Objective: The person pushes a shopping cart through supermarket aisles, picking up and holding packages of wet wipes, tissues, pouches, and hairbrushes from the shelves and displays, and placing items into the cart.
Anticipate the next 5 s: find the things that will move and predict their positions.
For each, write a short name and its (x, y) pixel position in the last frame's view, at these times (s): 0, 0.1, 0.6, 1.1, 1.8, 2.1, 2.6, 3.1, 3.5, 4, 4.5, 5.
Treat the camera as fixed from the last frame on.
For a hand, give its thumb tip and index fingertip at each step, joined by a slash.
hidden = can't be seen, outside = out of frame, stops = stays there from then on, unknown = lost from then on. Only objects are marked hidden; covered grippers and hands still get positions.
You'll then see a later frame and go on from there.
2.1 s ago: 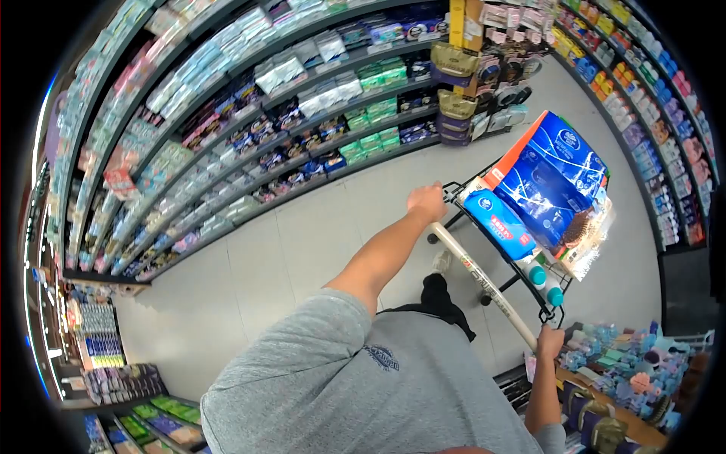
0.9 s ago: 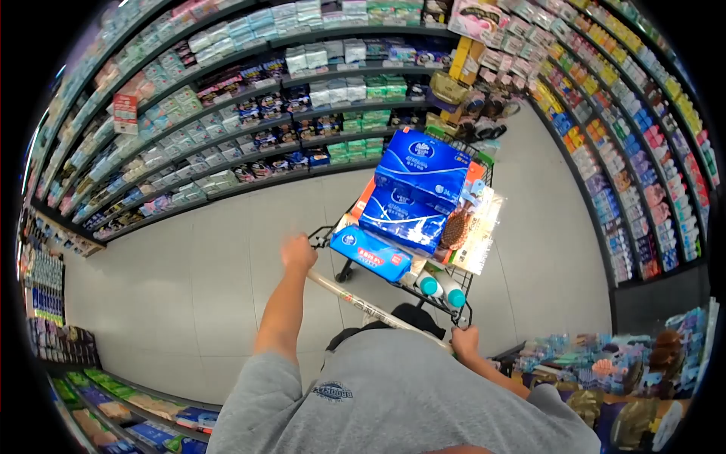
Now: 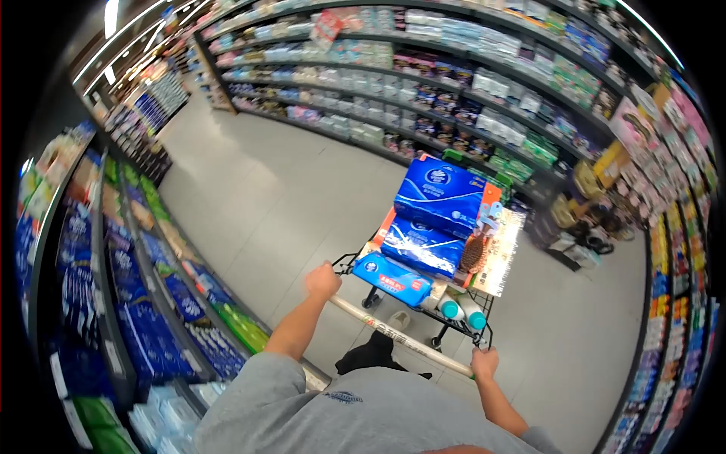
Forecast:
shopping cart: (429, 263) (423, 266) (386, 277) (350, 287) (299, 269) (280, 256) (250, 246) (239, 241) (234, 244) (233, 243) (213, 237) (213, 237)
blue Vinda tissue multipack: (440, 193) (440, 193) (440, 193) (440, 193) (440, 193) (440, 193) (440, 193) (440, 193) (440, 193) (440, 193) (179, 213) (145, 220)
left hand: (335, 279)/(327, 273) (331, 288)/(323, 282) (296, 319)/(289, 316) (269, 347)/(263, 346) (250, 345)/(242, 345) (239, 334)/(233, 334) (220, 314)/(215, 318) (210, 302)/(205, 309) (211, 298)/(204, 307) (212, 293)/(210, 306) (164, 217)/(170, 228) (145, 233)/(144, 248)
right hand: (477, 350)/(481, 354) (476, 351)/(481, 354) (467, 340)/(472, 345) (444, 327)/(450, 331) (389, 262)/(397, 265) (359, 235)/(367, 236) (316, 211)/(323, 213) (287, 198)/(294, 200) (270, 184)/(284, 191) (267, 175)/(277, 182) (178, 193)/(188, 193) (152, 199)/(157, 200)

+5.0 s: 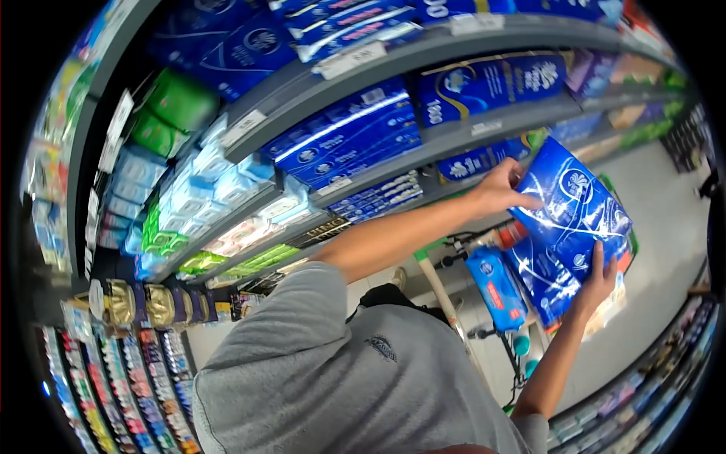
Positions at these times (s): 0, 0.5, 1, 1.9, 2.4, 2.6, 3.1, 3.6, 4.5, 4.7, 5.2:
blue Vinda tissue multipack: (573, 207) (275, 73) (214, 89) (229, 92) (245, 80) stops
blue Vinda tissue multipack: (544, 281) (544, 281) (544, 281) (544, 281) (544, 281) (544, 281) (545, 268) (554, 255) (180, 52) (179, 60) (197, 34)
left hand: (538, 207)/(524, 176) (231, 152)/(196, 111) (206, 129)/(186, 120) (203, 121)/(188, 116) (428, 170)/(435, 163) (495, 208)/(502, 201) (532, 251)/(522, 238) (534, 237)/(528, 226) (187, 116)/(144, 106) (178, 104)/(148, 98) (196, 91)/(175, 77)
right hand: (603, 245)/(601, 244) (327, 83)/outside (220, 74)/(194, 31) (244, 71)/(238, 55) (471, 72)/(477, 76) (581, 186)/(583, 183) (562, 295)/(575, 297) (582, 288)/(588, 285) (225, 17)/outside (213, 18)/outside (231, 4)/outside

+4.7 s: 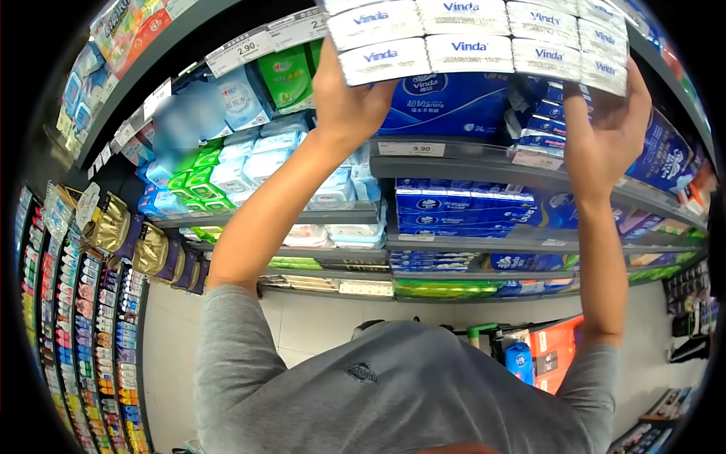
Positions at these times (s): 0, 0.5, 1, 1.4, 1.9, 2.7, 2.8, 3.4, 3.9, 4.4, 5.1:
shopping cart: (533, 354) (533, 354) (533, 354) (533, 354) (533, 354) (533, 354) (533, 354) (533, 354) (533, 354) (544, 370) (547, 376)
blue Vinda tissue multipack: (476, 43) (480, 28) (469, 21) (467, 20) (469, 30) (468, 42) stops
left hand: (402, 73)/(378, 30) (410, 72)/(402, 37) (405, 61)/(397, 47) (392, 57)/(384, 43) (397, 35)/(378, 21) (387, 50)/(360, 30) (380, 63)/(358, 39) (426, 124)/(423, 95) (488, 269)/(497, 263) (485, 333)/(494, 321) (494, 335)/(505, 323)
right hand: (578, 81)/(619, 57) (563, 65)/(586, 29) (560, 66)/(580, 29) (547, 65)/(582, 32) (545, 39)/(565, 24) (508, 56)/(527, 31) (509, 164)/(515, 146) (464, 381)/(465, 381) (442, 387)/(444, 385) (435, 376)/(439, 377) (439, 380)/(440, 382)

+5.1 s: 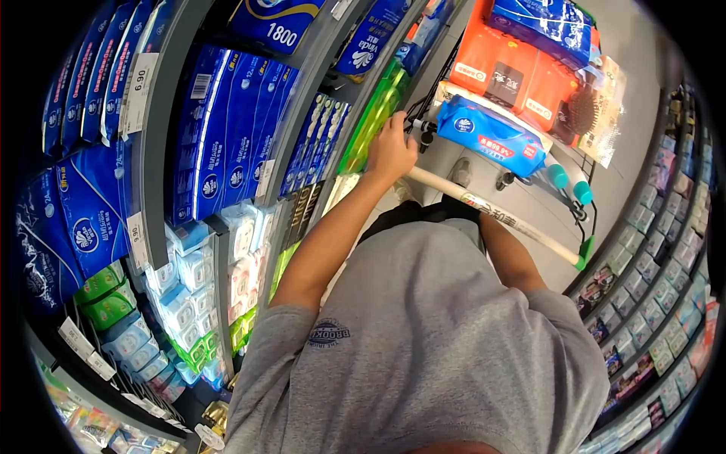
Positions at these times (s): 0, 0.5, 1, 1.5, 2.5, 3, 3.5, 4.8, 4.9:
shopping cart: (505, 119) (511, 127) (511, 131) (511, 131) (509, 133) (513, 126) (518, 129) (504, 94) (504, 94)
blue Vinda tissue multipack: (542, 25) (542, 25) (542, 25) (542, 25) (542, 25) (542, 25) (542, 25) outside outside
black smartphone: hidden hidden (502, 247) (498, 243) (496, 240) (475, 213) hidden hidden hidden
right hand: (447, 203)/(454, 200) (475, 222)/(471, 220) (499, 228)/(491, 226) (503, 227)/(487, 228) (504, 225)/(489, 225) (466, 216)/(469, 211) (544, 232)/(540, 221) outside outside

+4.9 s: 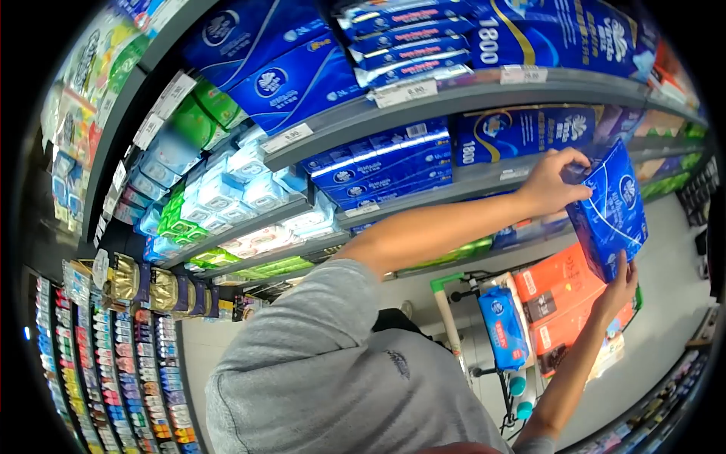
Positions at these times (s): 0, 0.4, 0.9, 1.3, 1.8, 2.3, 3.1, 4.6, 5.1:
shopping cart: (539, 318) (539, 318) (539, 318) (539, 318) (539, 318) (539, 318) (539, 318) (530, 327) (520, 328)
blue Vinda tissue multipack: (609, 210) (516, 59) (265, 79) (256, 99) (268, 99) (268, 91) (277, 100) (293, 104) (293, 104)
left hand: (586, 198)/(584, 168) (446, 137)/(414, 49) (255, 153)/(219, 116) (245, 147)/(219, 129) (254, 147)/(226, 125) (249, 129)/(233, 114) (256, 129)/(248, 120) (482, 276)/(483, 266) (485, 277)/(477, 272)
right hand: (624, 253)/(627, 250) (606, 145)/(627, 132) (333, 78)/(358, 13) (306, 95)/(315, 48) (320, 104)/(335, 57) (301, 76)/(323, 63) (303, 70)/(344, 70) (573, 396)/(572, 395) (528, 425)/(518, 425)

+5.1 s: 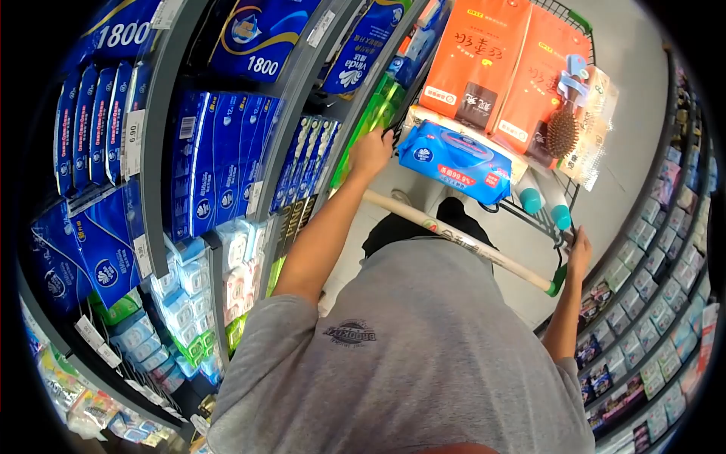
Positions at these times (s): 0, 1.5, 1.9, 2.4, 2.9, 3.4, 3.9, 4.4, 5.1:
shopping cart: (488, 136) (458, 151) (428, 187) (415, 218) (412, 244) (398, 279) (386, 315) (376, 331) (358, 333)
left hand: (391, 134)/(382, 136) (353, 190)/(352, 179) (331, 221)/(331, 211) (327, 247)/(325, 240) (327, 264)/(320, 259) (324, 298)/(318, 288) (320, 324)/(316, 317) (315, 339)/(310, 331) (302, 341)/(297, 333)
right hand: (580, 227)/(570, 231) (545, 242)/(545, 247) (511, 269)/(516, 275) (496, 288)/(499, 293) (489, 305)/(490, 308) (471, 330)/(473, 333) (453, 354)/(455, 356) (438, 366)/(441, 368) (424, 371)/(428, 369)

